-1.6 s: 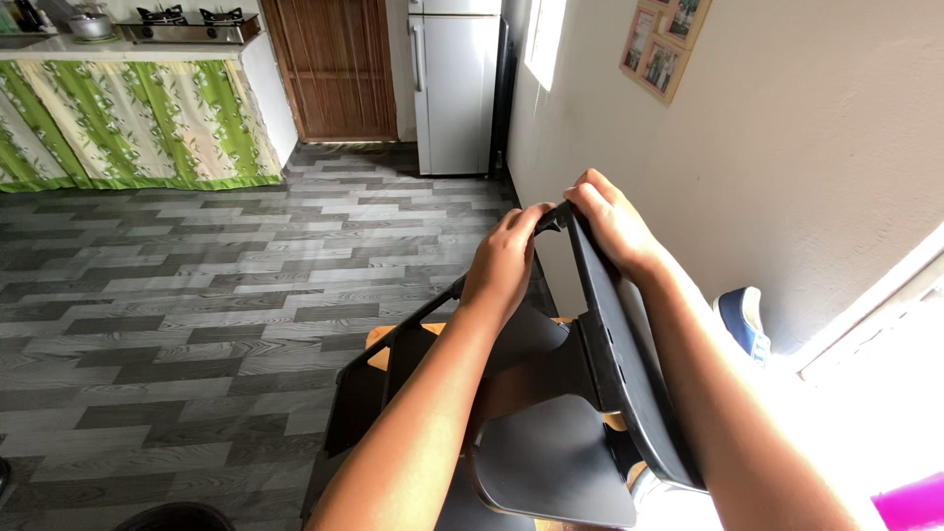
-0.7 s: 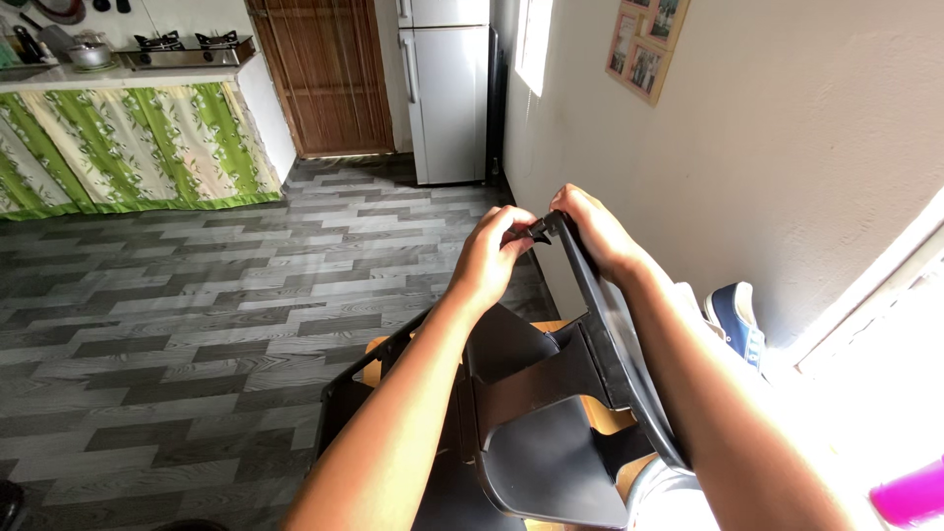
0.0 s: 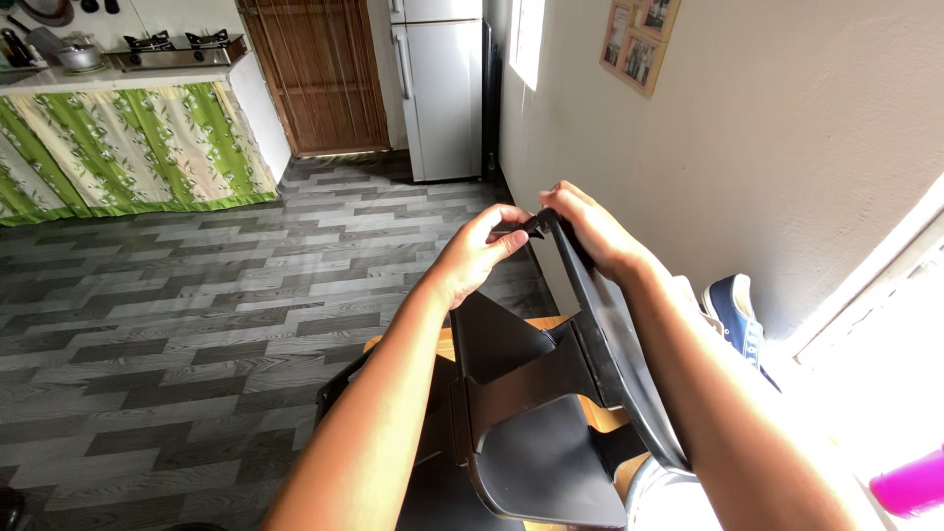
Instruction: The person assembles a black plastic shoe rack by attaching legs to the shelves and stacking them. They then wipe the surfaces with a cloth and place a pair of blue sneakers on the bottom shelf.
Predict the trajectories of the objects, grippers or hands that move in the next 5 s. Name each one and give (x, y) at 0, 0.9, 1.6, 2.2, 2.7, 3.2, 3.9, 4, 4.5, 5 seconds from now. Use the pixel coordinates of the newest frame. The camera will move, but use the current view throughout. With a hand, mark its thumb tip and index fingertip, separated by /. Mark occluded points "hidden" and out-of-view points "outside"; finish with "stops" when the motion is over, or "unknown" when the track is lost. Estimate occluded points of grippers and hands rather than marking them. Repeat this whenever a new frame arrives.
black plastic shoe rack: (513, 401) (506, 405) (498, 408) (502, 407) (500, 405) (498, 407) (495, 421) (494, 421) (501, 417) (516, 416)
left hand: (529, 235)/(530, 222) (531, 243)/(530, 226) (533, 244)/(535, 227) (536, 242)/(533, 226) (537, 247)/(532, 228) (534, 243)/(530, 227) (548, 253)/(541, 231) (549, 253)/(541, 233) (556, 253)/(545, 230) (574, 256)/(566, 234)
right hand: (552, 195)/(548, 213) (551, 201)/(542, 212) (552, 197)/(551, 200) (556, 198)/(554, 199) (551, 198)/(553, 194) (545, 204)/(548, 199) (560, 205)/(557, 202) (559, 206)/(556, 205) (566, 206)/(562, 205) (590, 212)/(583, 207)

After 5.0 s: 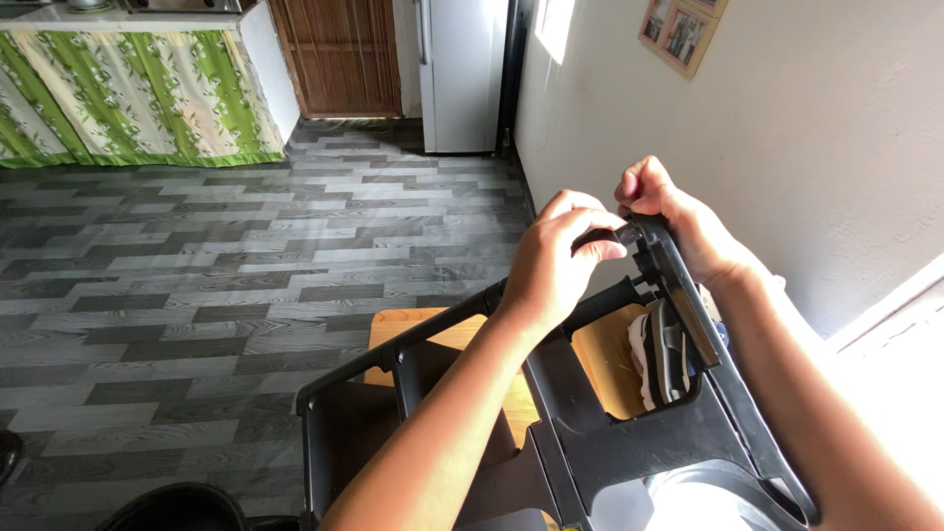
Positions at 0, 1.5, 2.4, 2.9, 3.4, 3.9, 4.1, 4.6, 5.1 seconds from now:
black plastic shoe rack: (561, 428) (544, 419) (506, 395) (489, 390) (505, 425) (489, 409) (489, 413) (525, 419) (504, 401)
left hand: (623, 248)/(617, 224) (565, 253)/(557, 245) (436, 257)/(438, 234) (346, 231)/(366, 221) (389, 325)/(365, 283) (610, 378)/(616, 317) (587, 380)/(596, 316) (566, 409)/(602, 342) unknown
right hand: (642, 200)/(633, 194) (596, 195)/(597, 197) (452, 303)/(437, 214) (505, 324)/(480, 234) (672, 324)/(660, 273) (595, 370)/(590, 327) (603, 371)/(591, 326) (588, 394)/(591, 330) (581, 395)/(582, 331)

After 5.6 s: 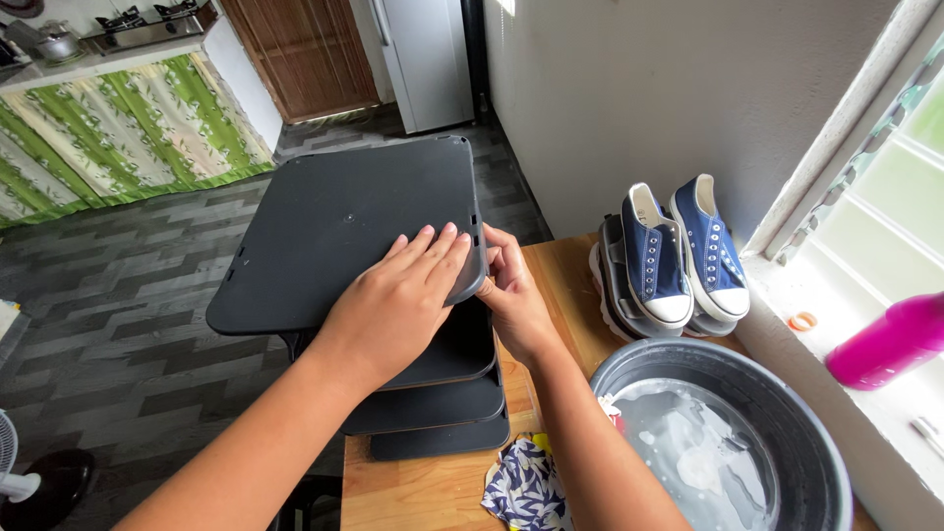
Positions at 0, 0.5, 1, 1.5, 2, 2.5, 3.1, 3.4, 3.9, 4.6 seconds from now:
black plastic shoe rack: (378, 288) (373, 290) (394, 274) (413, 272) (404, 271) (401, 272) (396, 268) (397, 273) (401, 275) (404, 275)
left hand: (446, 302)/(464, 235) (464, 307)/(462, 235) (490, 137)/(454, 90) (473, 158)/(450, 129) (453, 121)/(459, 129) (450, 107)/(455, 135) (459, 136)/(465, 139) (463, 140)/(475, 142) (464, 141)/(480, 143) (451, 142)/(477, 143)
right hand: (468, 275)/(476, 225) (467, 278)/(478, 229) (458, 292)/(464, 245) (517, 240)/(486, 213) (459, 170)/(454, 160) (479, 173)/(475, 165) (472, 179)/(468, 151) (472, 184)/(466, 153) (470, 185)/(468, 155) (476, 189)/(468, 164)

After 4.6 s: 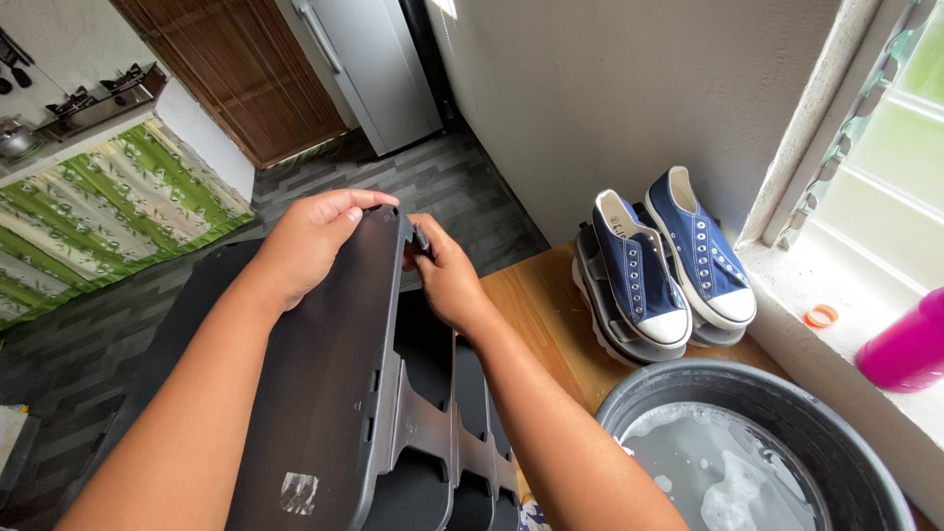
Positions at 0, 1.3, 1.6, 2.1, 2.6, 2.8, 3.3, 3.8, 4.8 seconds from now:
black plastic shoe rack: (325, 395) (330, 396) (322, 396) (348, 400) (349, 419) (287, 477) (280, 437) (298, 428) (227, 460)
left hand: (358, 213)/(393, 205) (395, 226)/(420, 229) (365, 197)/(354, 150) (355, 190)/(326, 141) (333, 177)/(302, 145) (242, 259)/(226, 205) (110, 405)/(126, 373) (139, 383)/(180, 365) (342, 450)/(312, 362)
right hand: (408, 254)/(392, 227) (426, 262)/(420, 237) (484, 125)/(467, 83) (358, 175)/(387, 174) (374, 169)/(422, 176) (380, 260)/(407, 209) (356, 361)/(336, 299) (275, 373)/(299, 299) (343, 367)/(332, 321)

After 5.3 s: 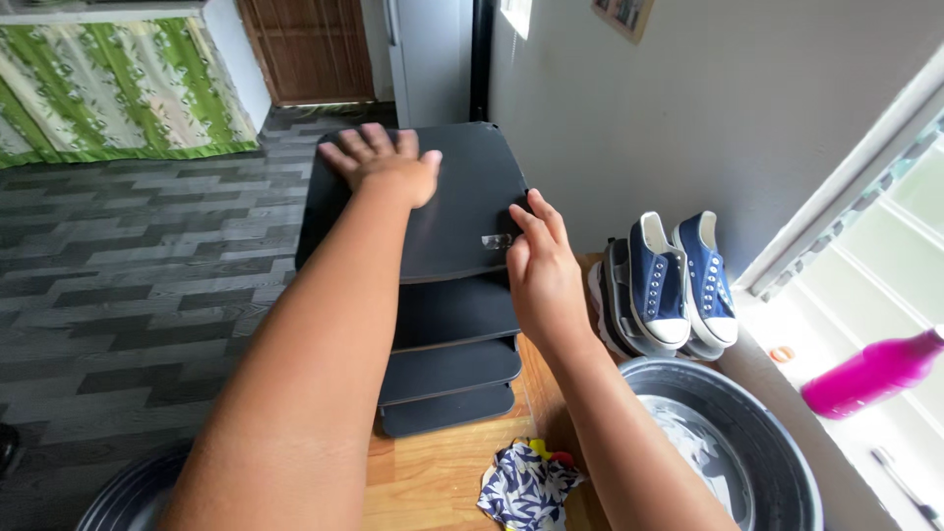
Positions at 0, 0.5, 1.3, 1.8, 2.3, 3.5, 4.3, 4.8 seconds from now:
blue canvas sneaker: (658, 280) (658, 280) (658, 280) (658, 280) (652, 273) (663, 277) (516, 477) (382, 501)
left hand: (434, 153)/(406, 129) (398, 149)/(370, 119) (417, 250)/(482, 218) (362, 284)/(354, 236) (313, 269)/(317, 244) (341, 317)/(299, 247) (485, 522)/(488, 477) outside
right hand: (522, 240)/(516, 213) (520, 231)/(518, 206) (389, 352)/(375, 253) (561, 232)/(563, 211) (643, 270)/(662, 263) (690, 279)/(681, 268) (587, 424)/(592, 420) (492, 345)/(503, 334)

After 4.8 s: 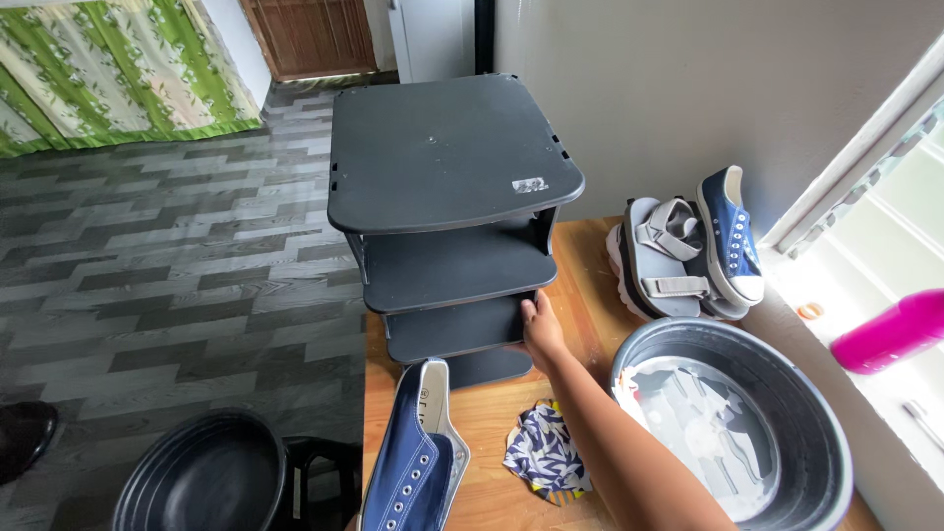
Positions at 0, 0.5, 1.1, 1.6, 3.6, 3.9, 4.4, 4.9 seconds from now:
blue canvas sneaker: (416, 454) (431, 453) (451, 450) (463, 429) (547, 419) (514, 485) (482, 412) (494, 408)
leaf-patterned cloth: (544, 451) (544, 451) (566, 467) (567, 489) (455, 487) (523, 517) (511, 517) outside
right hand: (523, 302)/(533, 292) (523, 286)/(515, 282) (546, 499)/(545, 465) (579, 444)/(566, 445) (498, 484)/(477, 466) (573, 367)/(555, 367) (518, 451)/(488, 447) outside/(501, 524)

